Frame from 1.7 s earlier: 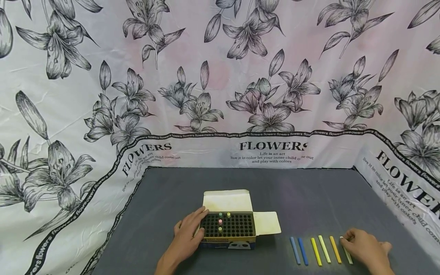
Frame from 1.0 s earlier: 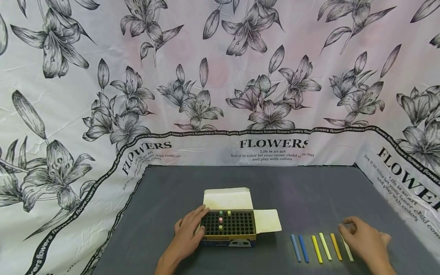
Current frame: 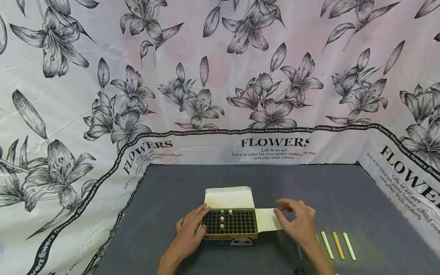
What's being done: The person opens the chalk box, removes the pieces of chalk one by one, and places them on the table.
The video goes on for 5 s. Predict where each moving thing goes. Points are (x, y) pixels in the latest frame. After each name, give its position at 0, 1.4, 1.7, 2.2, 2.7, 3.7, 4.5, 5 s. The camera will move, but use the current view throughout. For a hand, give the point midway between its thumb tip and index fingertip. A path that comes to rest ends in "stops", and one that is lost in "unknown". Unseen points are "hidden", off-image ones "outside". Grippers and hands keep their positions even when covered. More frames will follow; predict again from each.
pale yellow chalk stick: (230, 212) (230, 212) (230, 212) (230, 211) (230, 209) (252, 201) (287, 201) (314, 208)
right hand: (279, 205) (234, 213) (234, 212) (234, 209) (233, 207) (257, 197) (293, 197) (322, 203)

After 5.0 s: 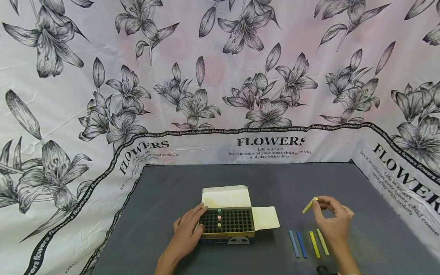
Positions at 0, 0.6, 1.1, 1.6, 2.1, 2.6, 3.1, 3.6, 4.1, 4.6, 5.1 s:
pale yellow chalk stick: (309, 205) (345, 220) (354, 234) (352, 243) stops
right hand: (317, 200) (352, 210) (355, 220) (347, 234) (349, 231) (327, 209) (289, 203) (250, 208) (226, 222) (223, 223) (222, 223)

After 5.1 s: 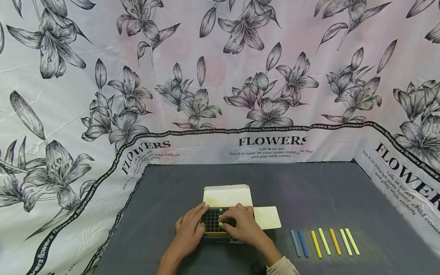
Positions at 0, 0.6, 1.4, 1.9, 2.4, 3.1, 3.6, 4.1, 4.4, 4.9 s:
olive green chalk stick: (221, 224) (220, 222) (229, 212) (249, 207) (273, 205) (309, 211) (337, 218) (356, 231) (361, 239) (359, 241)
right hand: (223, 222) (223, 219) (235, 204) (255, 199) (278, 197) (312, 200) (337, 206) (353, 215) (354, 221) (352, 230)

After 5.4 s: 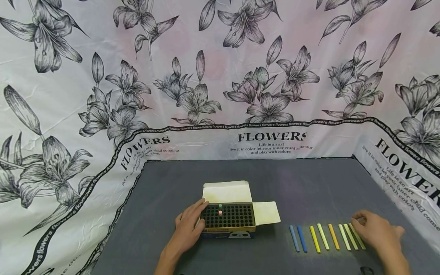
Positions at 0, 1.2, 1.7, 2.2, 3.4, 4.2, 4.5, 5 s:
pink chalk stick: (220, 213) (220, 213) (220, 213) (220, 213) (220, 210) (223, 207) (230, 200) (247, 198)

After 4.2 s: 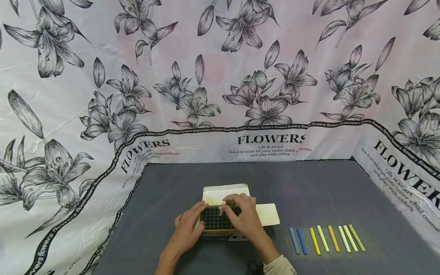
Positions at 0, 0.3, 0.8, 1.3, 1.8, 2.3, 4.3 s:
pink chalk stick: (222, 209) (229, 202) (246, 199) (266, 199) (292, 204) (325, 210) hidden
right hand: (225, 204) (234, 198) (252, 193) (273, 192) (299, 197) (333, 201) unknown

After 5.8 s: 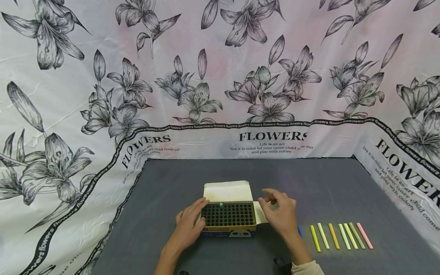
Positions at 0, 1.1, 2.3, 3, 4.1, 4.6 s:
teal green chalk stick: (221, 205) (221, 205) (220, 205) (224, 198) (256, 196) (277, 195)
right hand: (263, 195) (225, 206) (223, 202) (227, 197) (262, 191) (285, 190)

